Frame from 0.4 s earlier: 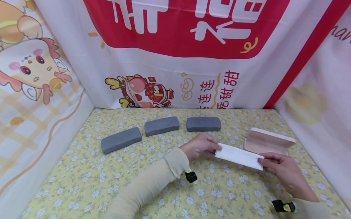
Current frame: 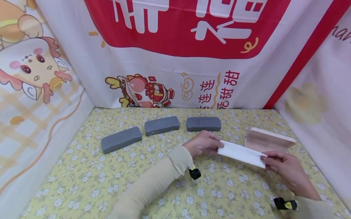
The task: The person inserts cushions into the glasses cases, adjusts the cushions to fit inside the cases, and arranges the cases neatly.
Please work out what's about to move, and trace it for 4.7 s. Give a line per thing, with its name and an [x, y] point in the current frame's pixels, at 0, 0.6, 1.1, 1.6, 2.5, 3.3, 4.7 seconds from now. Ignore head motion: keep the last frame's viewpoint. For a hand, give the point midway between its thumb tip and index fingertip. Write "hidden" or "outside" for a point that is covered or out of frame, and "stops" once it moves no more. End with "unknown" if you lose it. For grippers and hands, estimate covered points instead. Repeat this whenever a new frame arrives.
white folded cloth: [242, 154] [252, 152] [258, 151] [265, 148] [267, 149] stops
left hand: [221, 144] [230, 142] [236, 141] [243, 140] [245, 137] [244, 139] [246, 127]
right hand: [256, 156] [267, 155] [274, 153] [280, 147] [279, 149] [282, 148] [289, 142]

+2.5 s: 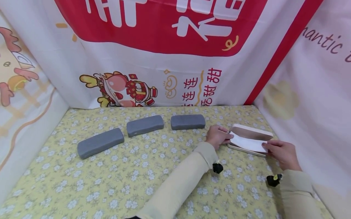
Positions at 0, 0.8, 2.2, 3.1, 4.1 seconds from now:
pale pink glasses case: [250, 140] [250, 140] [252, 141] [252, 142] [254, 146]
left hand: [228, 134] [227, 135] [229, 123] [231, 126] [229, 132]
right hand: [259, 144] [262, 142] [268, 136] [267, 138] [267, 147]

